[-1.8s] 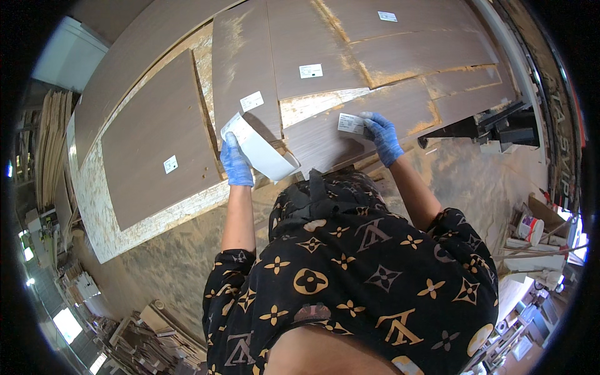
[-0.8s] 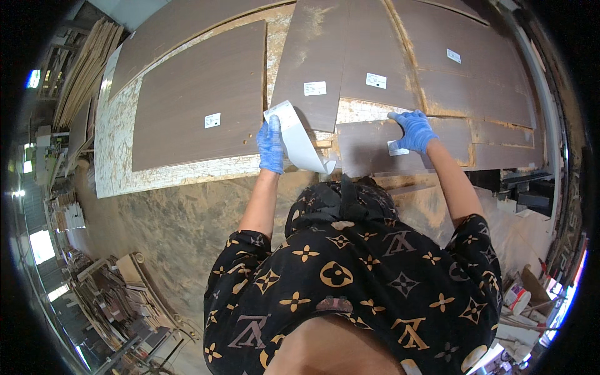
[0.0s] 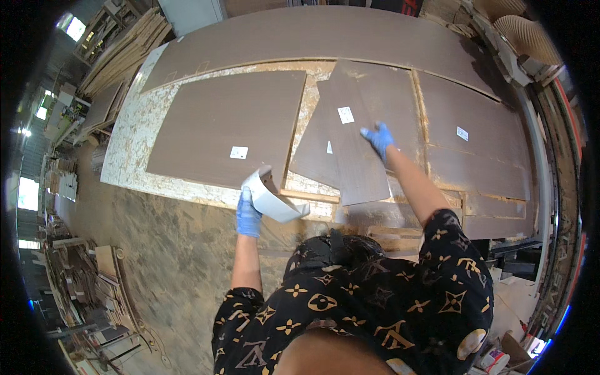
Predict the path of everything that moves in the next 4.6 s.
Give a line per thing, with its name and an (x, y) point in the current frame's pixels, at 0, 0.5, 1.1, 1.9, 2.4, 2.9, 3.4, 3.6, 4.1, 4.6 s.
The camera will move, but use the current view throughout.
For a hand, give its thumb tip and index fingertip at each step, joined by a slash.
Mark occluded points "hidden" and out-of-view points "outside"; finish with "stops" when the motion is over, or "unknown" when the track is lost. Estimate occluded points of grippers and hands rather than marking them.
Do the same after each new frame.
white label backing strip: (272, 202) (287, 194) (305, 178) (181, 214) (306, 194) (366, 200) (310, 179) (277, 173) (233, 219) (211, 202)
medium brown panel: (354, 141) (357, 143) (351, 147) (257, 126) stops
brown rectangular panel: (317, 145) (317, 145) (312, 138) (204, 126) (204, 126) (204, 126) (204, 126) (204, 126) (204, 126) hidden
long brown panel: (478, 171) (478, 171) (478, 171) (478, 171) (478, 171) (484, 176) (463, 194) (444, 197) (393, 153) (269, 132)
white printed label: (345, 114) (348, 116) (344, 120) (257, 101) stops
left hand: (244, 189)/(253, 182) (275, 177)/(280, 176) (304, 158)/(301, 159) (123, 198)/(130, 176) (312, 156)/(321, 156) (384, 167)/(385, 171) (297, 138)/(302, 133) (257, 147)/(266, 143) (201, 201)/(209, 192) (192, 203)/(198, 189)
right hand: (362, 131)/(374, 126) (369, 157)/(365, 161) (368, 171)/(364, 160) (295, 136)/(309, 125) (442, 184)/(438, 186) (442, 171)/(435, 181) (472, 202)/(464, 199) (458, 204)/(456, 199) (405, 157)/(402, 149) (295, 92)/(301, 83)

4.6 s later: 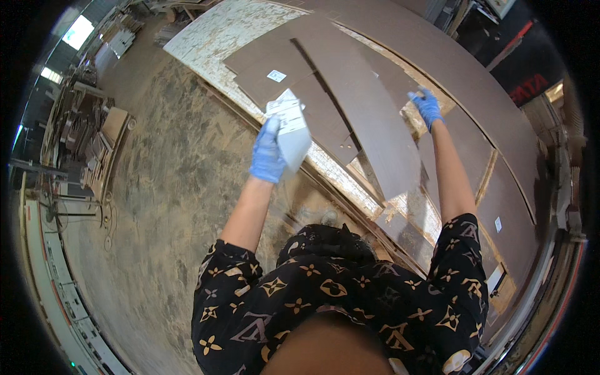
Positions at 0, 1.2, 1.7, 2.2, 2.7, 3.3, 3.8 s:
white label backing strip: (292, 129) (369, 130) (353, 164) (318, 163) (313, 144) (346, 136) (416, 164)
long brown panel: (361, 108) (351, 96) stops
white printed label: hidden hidden hidden (406, 103) (376, 95) (375, 113) (375, 113)
left hand: (275, 118)/(285, 110) (365, 141)/(370, 131) (350, 165)/(349, 158) (312, 170)/(312, 165) (312, 151)/(305, 134) (345, 153)/(340, 128) (413, 176)/(414, 152)
right hand: (409, 94)/(415, 90) (378, 147)/(378, 132) (363, 164)/(362, 157) (409, 108)/(408, 111) (380, 97)/(382, 95) (380, 135)/(373, 131) (419, 186)/(426, 172)

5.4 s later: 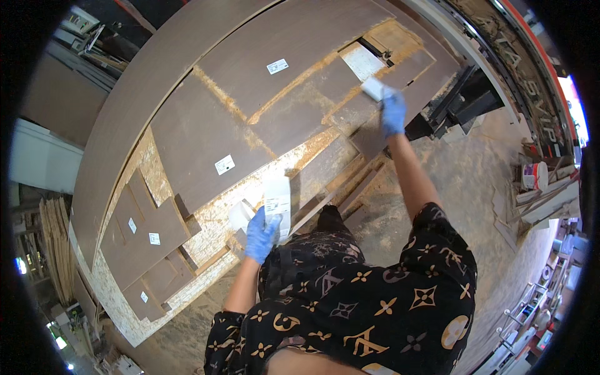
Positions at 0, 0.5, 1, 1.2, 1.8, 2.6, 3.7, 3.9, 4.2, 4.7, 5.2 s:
white label backing strip: (277, 204) (294, 165) (339, 128) (315, 132) (226, 209) (201, 317) (253, 242) (254, 239) (231, 234) (210, 270) (183, 323)
short narrow brown board: (394, 82) (394, 82) (386, 87) (362, 95) (287, 154) (151, 206) (120, 219) stops
long narrow brown board: (319, 173) (319, 173) (319, 173) (319, 173) (319, 173) (319, 173) (319, 173) (310, 188) (292, 199) (188, 168) (154, 272)
white printed label: (374, 89) (322, 115) (398, 104) (392, 105) (276, 158) (149, 204) (109, 234) stops
left hand: (281, 216)/(276, 203) (294, 171)/(295, 162) (343, 119)/(340, 114) (315, 129)/(313, 125) (228, 213)/(228, 207) (194, 326)/(191, 319) (249, 250)/(242, 238) (248, 249)/(243, 238) (231, 244)/(221, 235) (211, 277)/(208, 271) (177, 329)/(174, 322)
right hand: (379, 95)/(376, 97) (334, 115)/(334, 113) (409, 107)/(404, 107) (404, 113)/(399, 109) (285, 164)/(286, 140) (172, 217)/(154, 188) (338, 175)/(345, 162) (332, 182)/(337, 160) (308, 199)/(284, 184) (214, 188)/(204, 168) (149, 289)/(139, 274)

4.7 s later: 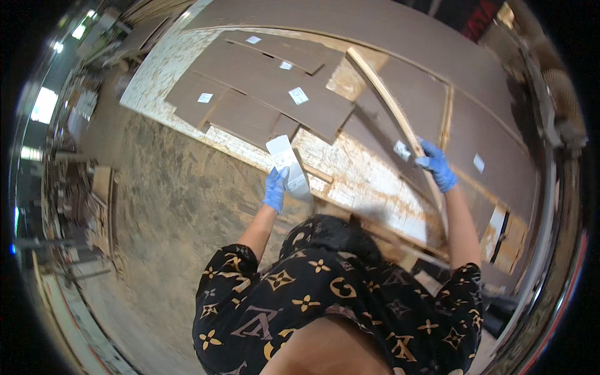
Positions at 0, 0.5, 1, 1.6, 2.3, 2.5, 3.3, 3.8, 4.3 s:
white label backing strip: (290, 167) (213, 157) (188, 130) (204, 123) (226, 149) (213, 158) (210, 150) (246, 140) (301, 145)
long narrow brown board: (398, 122) (247, 101) (249, 101) (240, 98) stops
white printed label: hidden hidden hidden hidden (244, 104) (265, 88) (250, 101) stops
left hand: (284, 171)/(285, 164) (201, 151)/(204, 144) (182, 133)/(187, 126) (204, 128)/(208, 121) (222, 160)/(222, 151) (212, 163)/(212, 156) (207, 158)/(208, 153) (239, 142)/(243, 133) (292, 152)/(294, 142)
right hand: (415, 164)/(412, 142) (232, 103)/(239, 86) (263, 124)/(267, 101) (208, 127)/(209, 112) (256, 107)/(260, 106) (265, 87)/(268, 89) (255, 123)/(262, 102) (322, 126)/(334, 118) (441, 154)/(452, 152)

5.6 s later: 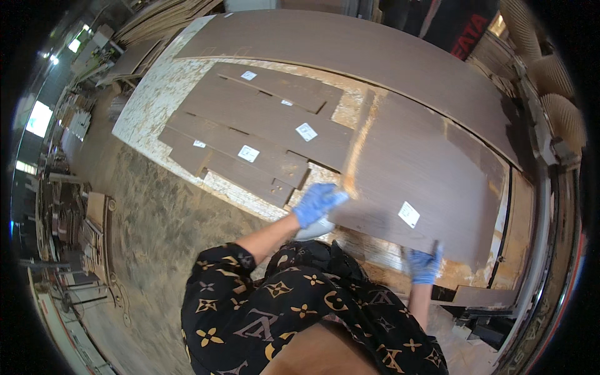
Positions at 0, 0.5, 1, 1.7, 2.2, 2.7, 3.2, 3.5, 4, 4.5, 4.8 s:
white label backing strip: (318, 228) (162, 159) (222, 200) (326, 219) (331, 238) (336, 258) (320, 260) (317, 263) (337, 259) (215, 234) (176, 181)
wide long brown panel: (417, 178) (280, 136) (263, 127) (263, 127) (263, 127) (263, 127) (263, 127) (263, 127) (263, 127) (263, 127) hidden
large dusty brown panel: (407, 155) (407, 155) (407, 155) (435, 177) (439, 184) (441, 203) (433, 207) (431, 208) (429, 195) (325, 161) (279, 135)
left hand: (341, 202)/(341, 196) (136, 128)/(141, 127) (220, 177)/(223, 172) (342, 185)/(331, 170) (342, 208)/(336, 201) (343, 250)/(342, 236) (329, 256)/(328, 260) (330, 260)/(324, 260) (343, 249)/(339, 243) (188, 195)/(192, 196) (165, 159)/(167, 154)
right hand: (439, 242)/(426, 232) (287, 213)/(276, 218) (394, 228)/(390, 232) (470, 251)/(479, 261) (483, 254)/(486, 262) (488, 265)/(490, 274) (483, 268)/(487, 278) (483, 267)/(488, 276) (480, 267)/(480, 272) (418, 249)/(427, 246) (362, 207)/(378, 197)

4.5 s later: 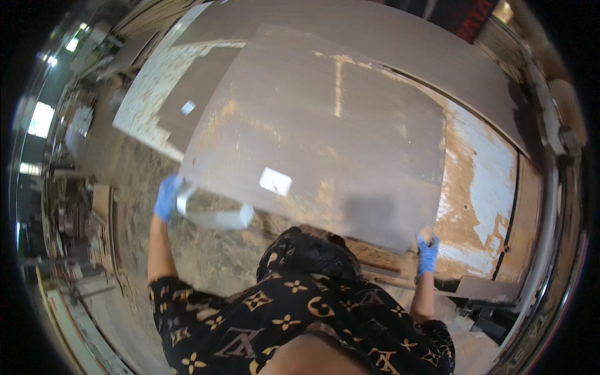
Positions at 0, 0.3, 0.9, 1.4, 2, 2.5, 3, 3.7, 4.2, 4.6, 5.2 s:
white label backing strip: (211, 217) (173, 165) (211, 139) (311, 166) (332, 241) (269, 281) (268, 284) (311, 251) (290, 274) (282, 280) (208, 254)
large dusty brown panel: (323, 141) (280, 115) (264, 84) stops
narrow brown plank: hidden hidden hidden hidden hidden hidden (327, 290) (337, 275) (341, 284) (307, 319) (268, 304)
white printed label: hidden hidden hidden hidden hidden hidden (291, 304) (308, 305) (307, 306) (310, 315) (256, 300)
left hand: (183, 179)/(187, 179) (161, 144)/(163, 139) (199, 105)/(209, 94) (318, 132)/(327, 120) (329, 236)/(334, 220) (269, 279)/(276, 273) (271, 274)/(276, 272) (300, 267)/(309, 253) (306, 277)/(312, 263) (272, 308)/(280, 292) (207, 289)/(216, 270)
right hand: (421, 235)/(431, 232) (360, 187)/(378, 178) (273, 158)/(282, 161) (306, 188)/(327, 166) (331, 256)/(340, 240) (269, 294)/(272, 289) (290, 309)/(292, 309) (310, 309)/(311, 310) (309, 308)/(310, 308) (310, 317)/(316, 316) (271, 306)/(290, 293)

